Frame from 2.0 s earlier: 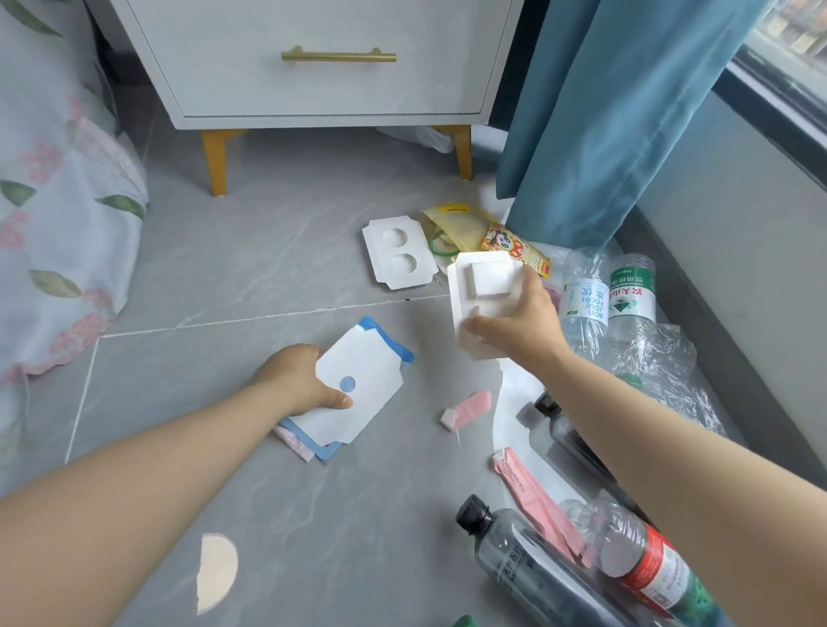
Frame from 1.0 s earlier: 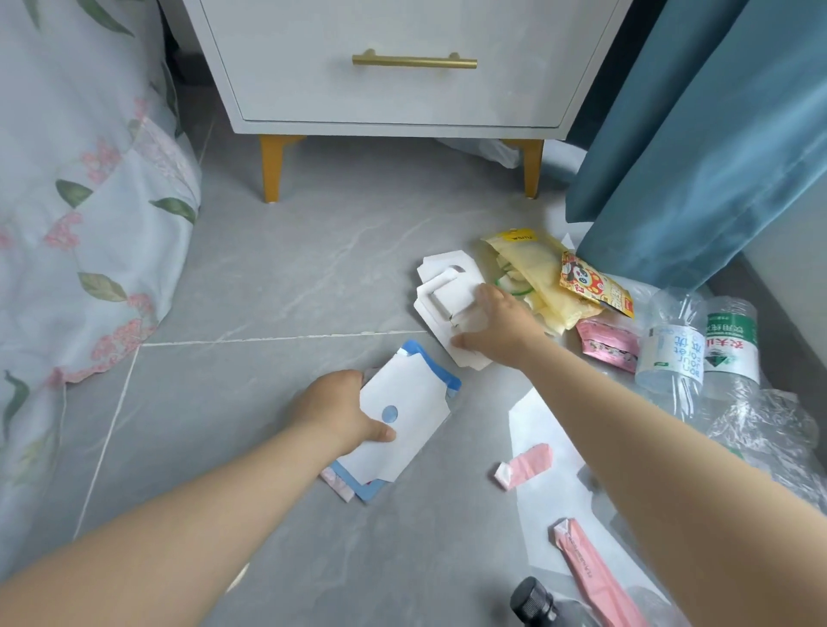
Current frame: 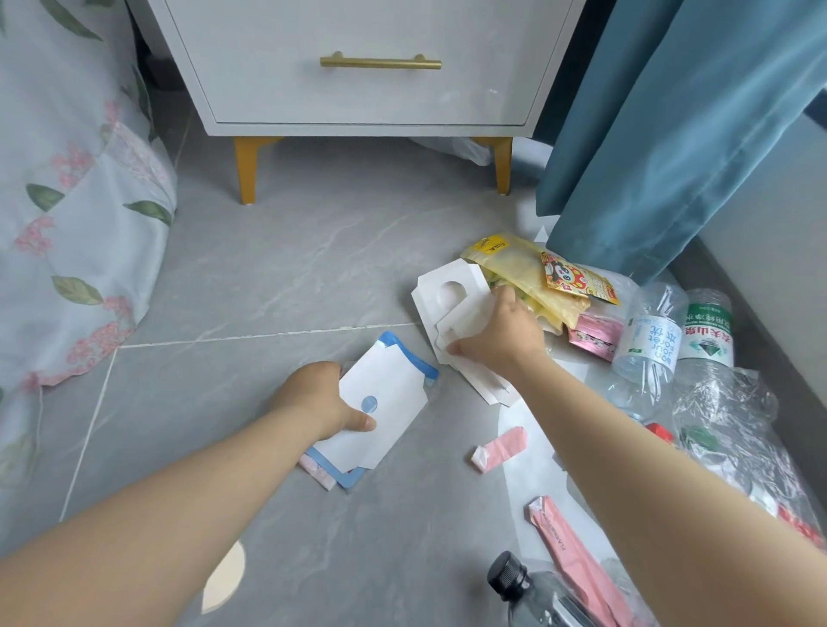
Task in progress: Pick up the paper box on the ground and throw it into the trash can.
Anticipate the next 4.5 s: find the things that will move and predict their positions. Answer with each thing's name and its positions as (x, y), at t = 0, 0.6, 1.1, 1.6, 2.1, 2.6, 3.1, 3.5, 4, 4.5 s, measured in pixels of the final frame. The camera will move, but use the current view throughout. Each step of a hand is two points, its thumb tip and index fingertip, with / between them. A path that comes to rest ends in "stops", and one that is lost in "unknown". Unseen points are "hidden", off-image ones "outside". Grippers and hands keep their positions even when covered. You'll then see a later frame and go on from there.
stack of flat white and blue packaging: (373, 407) (373, 407) (396, 399) (634, 47) hidden hidden hidden hidden hidden hidden
white paper box with square folds: (476, 346) (485, 357) (583, 345) outside hidden hidden hidden hidden hidden hidden
white paper box with two round holes: (452, 304) (465, 308) (549, 272) outside hidden hidden hidden hidden hidden hidden
left hand: (376, 419)/(345, 396) (376, 419)/(347, 393) (401, 401)/(381, 388) (617, 68)/(597, 72) unknown
right hand: (445, 341)/(494, 302) (462, 341)/(498, 305) (551, 316)/(585, 300) outside unknown

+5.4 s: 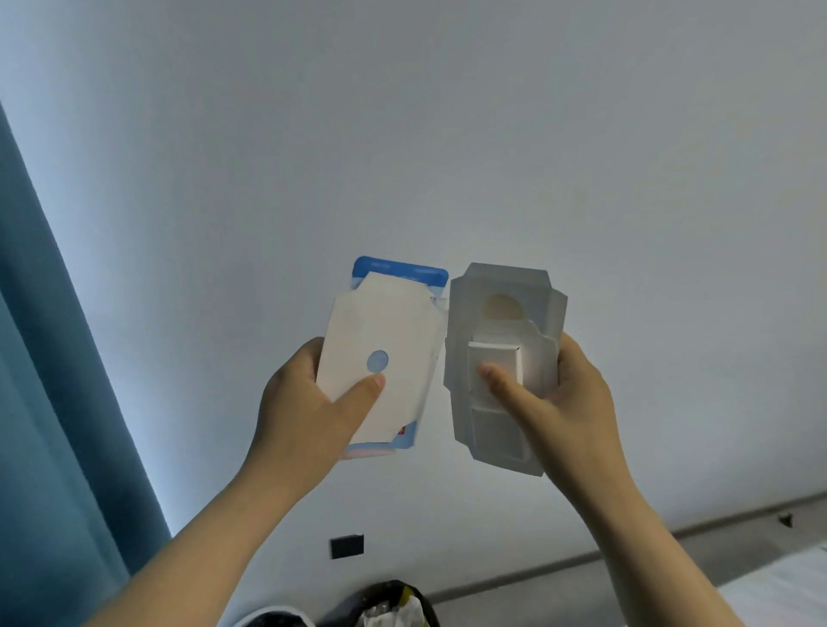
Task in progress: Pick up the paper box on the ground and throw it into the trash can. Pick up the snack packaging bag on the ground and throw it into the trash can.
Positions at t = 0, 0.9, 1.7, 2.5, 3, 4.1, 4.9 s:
stack of flat white and blue packaging: (382, 358) (378, 519) outside outside (376, 618) hidden hidden
white paper box with square folds: (498, 390) (440, 509) outside outside outside hidden hidden
white paper box with two round holes: (507, 313) (440, 486) (425, 597) outside (398, 606) hidden hidden
left hand: (381, 362)/(363, 352) (369, 521)/(364, 519) outside outside (368, 625)/(360, 625) (319, 339)/(314, 317) (86, 255)/(52, 206)
right hand: (489, 368)/(507, 341) (437, 505)/(442, 487) (421, 611)/(430, 602) outside outside/(410, 621) (351, 331)/(344, 311) (148, 230)/(109, 186)

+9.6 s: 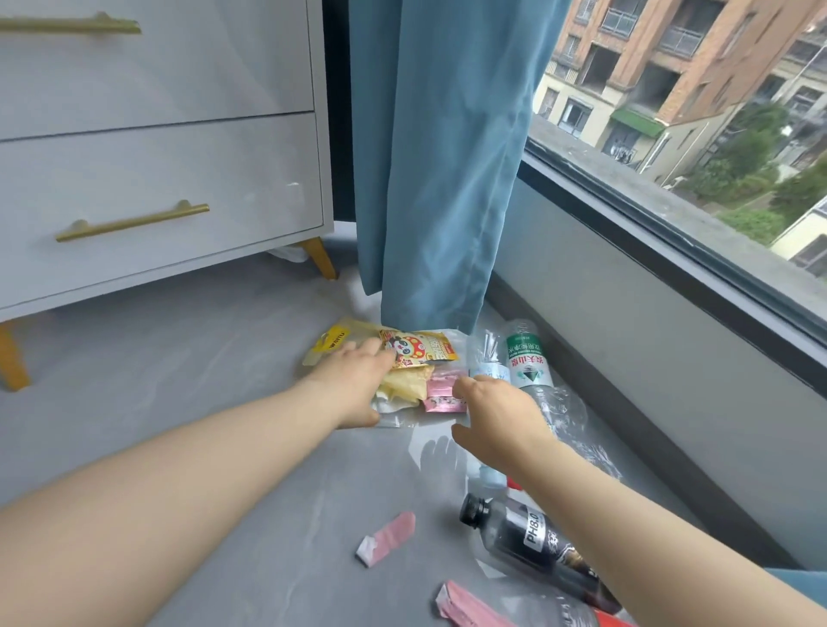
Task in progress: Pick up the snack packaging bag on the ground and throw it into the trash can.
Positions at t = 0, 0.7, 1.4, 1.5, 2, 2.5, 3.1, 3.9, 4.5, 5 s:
bunch of yellow snack bags: (385, 359) (375, 376) (368, 400) (368, 400) (333, 448) (313, 474) stops
pink snack packet with clear wrapper: (445, 390) (445, 390) (445, 390) (437, 401) (436, 427) (395, 491) (399, 505) (398, 485) stops
long pink wrapper strip: (470, 608) (470, 608) (470, 608) (470, 608) (470, 608) (470, 608) (470, 608) (476, 610) (402, 571) (402, 587)
left hand: (381, 412)/(391, 355) (387, 424)/(391, 378) (356, 412)/(364, 402) (358, 413)/(363, 403) (337, 464)/(334, 444) (313, 494)/(310, 474) (312, 492)/(309, 470) stops
right hand: (461, 416)/(460, 392) (457, 413)/(457, 389) (434, 419)/(432, 351) (433, 420)/(435, 370) (440, 443)/(453, 435) (401, 513)/(425, 507) (418, 575)/(409, 464) (455, 601)/(470, 569) (378, 572)/(373, 523) (370, 579)/(408, 573)

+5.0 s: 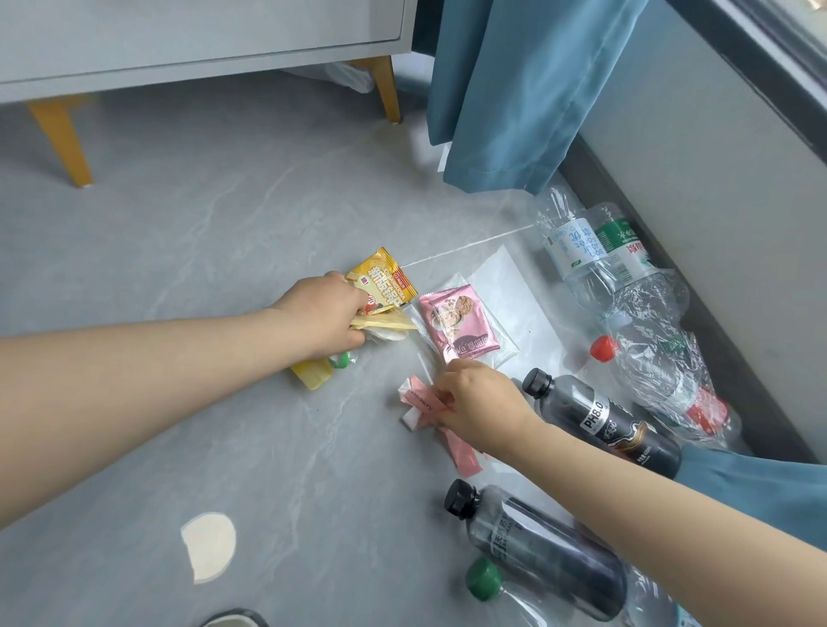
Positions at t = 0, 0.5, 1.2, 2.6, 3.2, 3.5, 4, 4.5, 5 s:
long pink wrapper strip: (442, 421) (447, 425) (476, 364) hidden hidden hidden hidden hidden hidden
short pink wrapper strip: (419, 415) (425, 413) (457, 383) outside hidden hidden hidden hidden hidden
right hand: (416, 409)/(453, 409) (417, 409)/(439, 400) (461, 352)/(495, 300) unknown

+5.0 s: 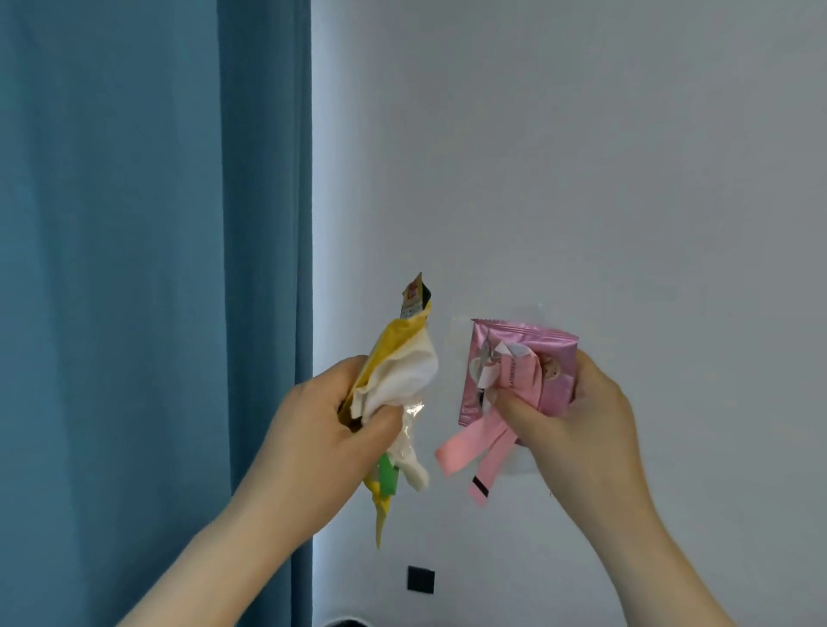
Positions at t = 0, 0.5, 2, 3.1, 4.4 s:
bunch of yellow snack bags: (394, 385) (408, 381) (438, 574) outside outside
pink snack packet with clear wrapper: (519, 372) (472, 381) (479, 588) hidden hidden
long pink wrapper strip: (505, 427) (461, 415) (473, 605) hidden hidden
short pink wrapper strip: (468, 443) (442, 420) (467, 609) hidden hidden
left hand: (397, 394)/(398, 406) (410, 381)/(407, 382) (437, 575)/(435, 576) outside outside
right hand: (500, 391)/(505, 357) (465, 394)/(464, 378) (477, 591)/(483, 593) outside outside

